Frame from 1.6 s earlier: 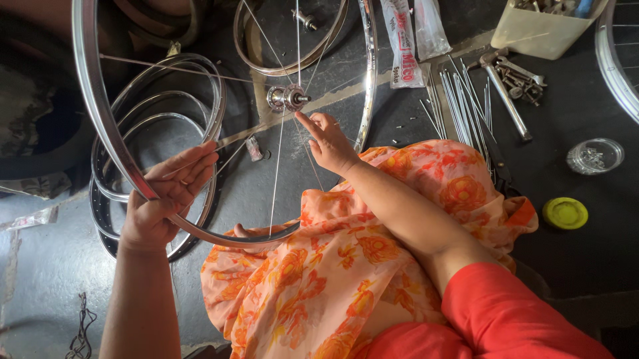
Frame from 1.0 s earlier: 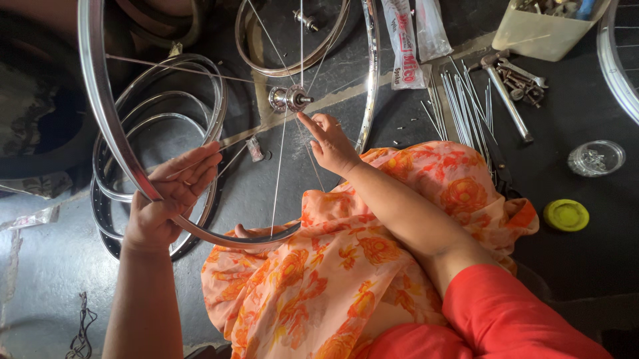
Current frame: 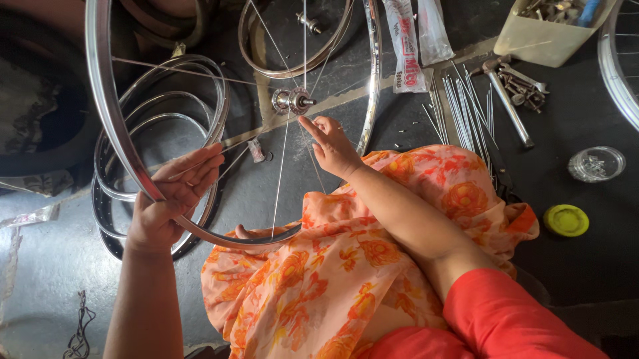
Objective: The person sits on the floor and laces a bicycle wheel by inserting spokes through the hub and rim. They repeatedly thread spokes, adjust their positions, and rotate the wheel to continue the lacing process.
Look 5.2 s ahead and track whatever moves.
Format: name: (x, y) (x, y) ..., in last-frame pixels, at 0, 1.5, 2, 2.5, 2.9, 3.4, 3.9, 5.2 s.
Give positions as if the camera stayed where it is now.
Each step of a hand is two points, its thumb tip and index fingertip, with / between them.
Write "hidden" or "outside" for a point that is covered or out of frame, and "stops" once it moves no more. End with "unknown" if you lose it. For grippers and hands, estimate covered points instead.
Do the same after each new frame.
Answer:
left hand: (182, 213)/(203, 155) (177, 216)/(200, 157) (177, 218)/(198, 158) (191, 218)/(212, 178) (198, 218)/(216, 160) (188, 223)/(208, 162) (190, 227)/(211, 164) (204, 227)/(225, 165)

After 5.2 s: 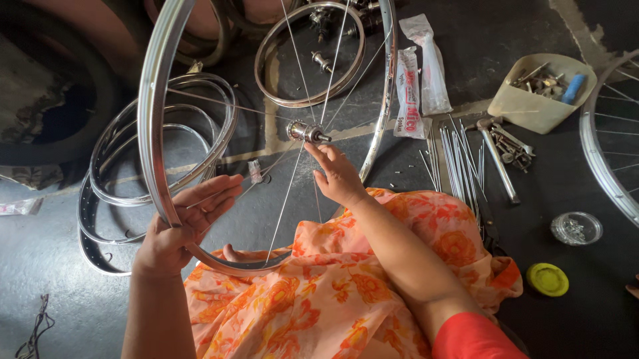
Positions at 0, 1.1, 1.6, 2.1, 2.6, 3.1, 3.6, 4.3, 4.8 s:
partly laced silver bicycle wheel: (295, 128) (298, 126) (304, 126) (333, 124) (345, 119) (326, 112) (325, 113) (273, 113) (277, 127)
left hand: (193, 240)/(224, 181) (198, 241)/(229, 183) (213, 240)/(241, 183) (246, 229)/(277, 173) (278, 221)/(303, 162) (283, 209)/(299, 152) (296, 213)/(306, 159) (310, 148)/(322, 136) (304, 152)/(307, 145)
right hand: (316, 172)/(308, 144) (319, 170)/(312, 138) (324, 168)/(314, 138) (496, 283)/(481, 244) outside/(626, 240) (422, 294)/(415, 266) (296, 236)/(301, 225) (349, 197)/(342, 196) (363, 218)/(351, 209)

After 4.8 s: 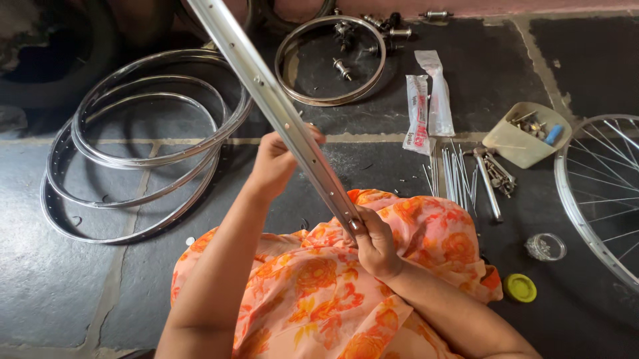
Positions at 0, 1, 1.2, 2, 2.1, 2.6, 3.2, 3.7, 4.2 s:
partly laced silver bicycle wheel: (290, 120) (282, 127) (280, 127) (282, 112) (263, 110) (251, 102) (305, 110) (312, 113) (301, 110)
left hand: (311, 149)/(315, 143) (288, 186)/(284, 166) (305, 188)/(289, 157) (314, 148)/(241, 86) (291, 130)/(210, 61) (167, 126)/(141, 29) (209, 109)/(209, 10) (210, 106)/(211, 9) (193, 106)/(187, 9)
right hand: (354, 222)/(343, 212) (363, 217)/(355, 208) (363, 216)/(355, 210) (338, 217)/(333, 202) (311, 222)/(305, 205) (292, 243)/(286, 236) (289, 162)/(289, 142) (307, 170)/(308, 162) (349, 151)/(332, 156)

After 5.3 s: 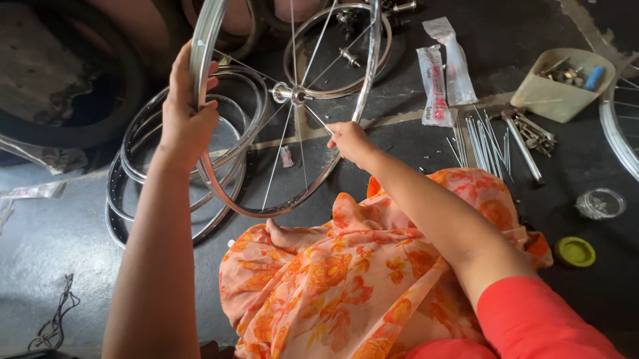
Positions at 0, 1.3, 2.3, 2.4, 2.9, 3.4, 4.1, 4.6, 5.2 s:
partly laced silver bicycle wheel: (290, 95) (311, 100) (307, 86) (306, 83) (315, 71) (310, 78) (307, 120) (321, 117) (318, 126)
left hand: (210, 114)/(190, 43) (302, 105)/(266, 40) (363, 239)/(363, 209) (367, 236)/(379, 216) (392, 228)/(402, 216) (350, 247)/(355, 243) (328, 124)/(319, 128) (336, 125)/(327, 124) (331, 131)/(324, 130)
right hand: (335, 137)/(325, 125) (343, 171)/(337, 145) (292, 116)/(289, 107) (297, 112)/(295, 97) (302, 90)/(301, 81) (314, 127)/(308, 119) (331, 261)/(329, 248) (332, 253)/(322, 245) (344, 74)/(304, 63)

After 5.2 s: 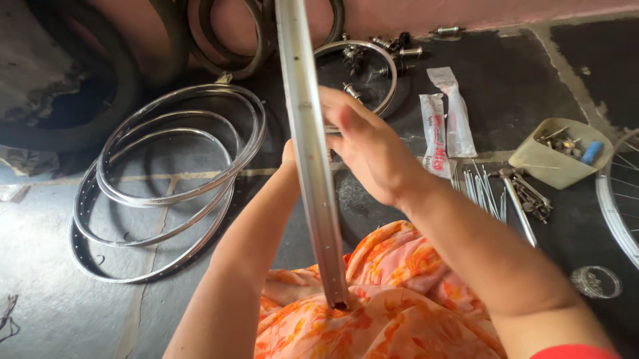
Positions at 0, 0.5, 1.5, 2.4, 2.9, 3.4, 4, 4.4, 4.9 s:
partly laced silver bicycle wheel: (313, 152) (312, 137) (294, 150) (294, 145) (294, 153) (301, 151) (301, 152) (296, 154) (302, 150)
left hand: (326, 159)/(318, 156) (314, 133)/(319, 138) (306, 164)/(295, 161) (298, 147)/(294, 142) (307, 160)/(302, 154) (314, 161)/(308, 155) (316, 163)/(309, 156) (301, 150)/(301, 148) (334, 147)/(326, 136)
right hand: (351, 118)/(310, 97) (301, 309)/(274, 286) (260, 140)/(228, 112) (313, 270)/(311, 270) (350, 162)/(344, 158) (254, 192)/(242, 136) (298, 281)/(298, 289) (320, 230)/(311, 229) (261, 130)/(256, 64)

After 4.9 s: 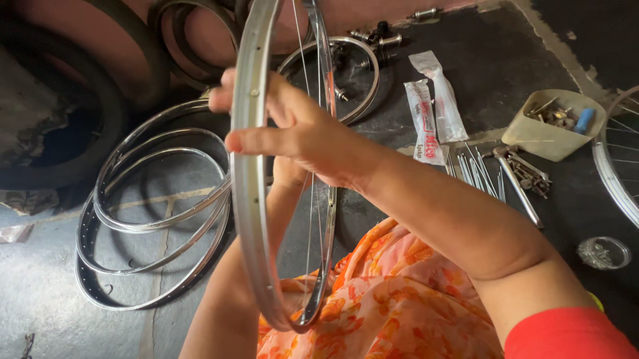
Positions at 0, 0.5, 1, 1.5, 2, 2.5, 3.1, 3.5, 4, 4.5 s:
partly laced silver bicycle wheel: (293, 155) (287, 139) (290, 152) (288, 166) (300, 168) (294, 165) (287, 162) (273, 158) (280, 159) (283, 163)
left hand: (327, 146)/(318, 136) (298, 141)/(291, 136) (294, 155)/(293, 152) (300, 174)/(296, 168) (311, 174)/(307, 164) (304, 173)/(304, 163) (292, 160)/(290, 157) (280, 169)/(281, 157) (290, 169)/(287, 157) (297, 169)/(293, 162)
right hand: (241, 145)/(230, 78) (307, 298)/(288, 299) (320, 234)/(310, 232) (349, 179)/(339, 179) (320, 124)/(319, 120) (296, 189)/(303, 144) (273, 339)/(245, 313) (299, 305)/(293, 306) (304, 294)/(291, 291) (322, 229)/(311, 196)

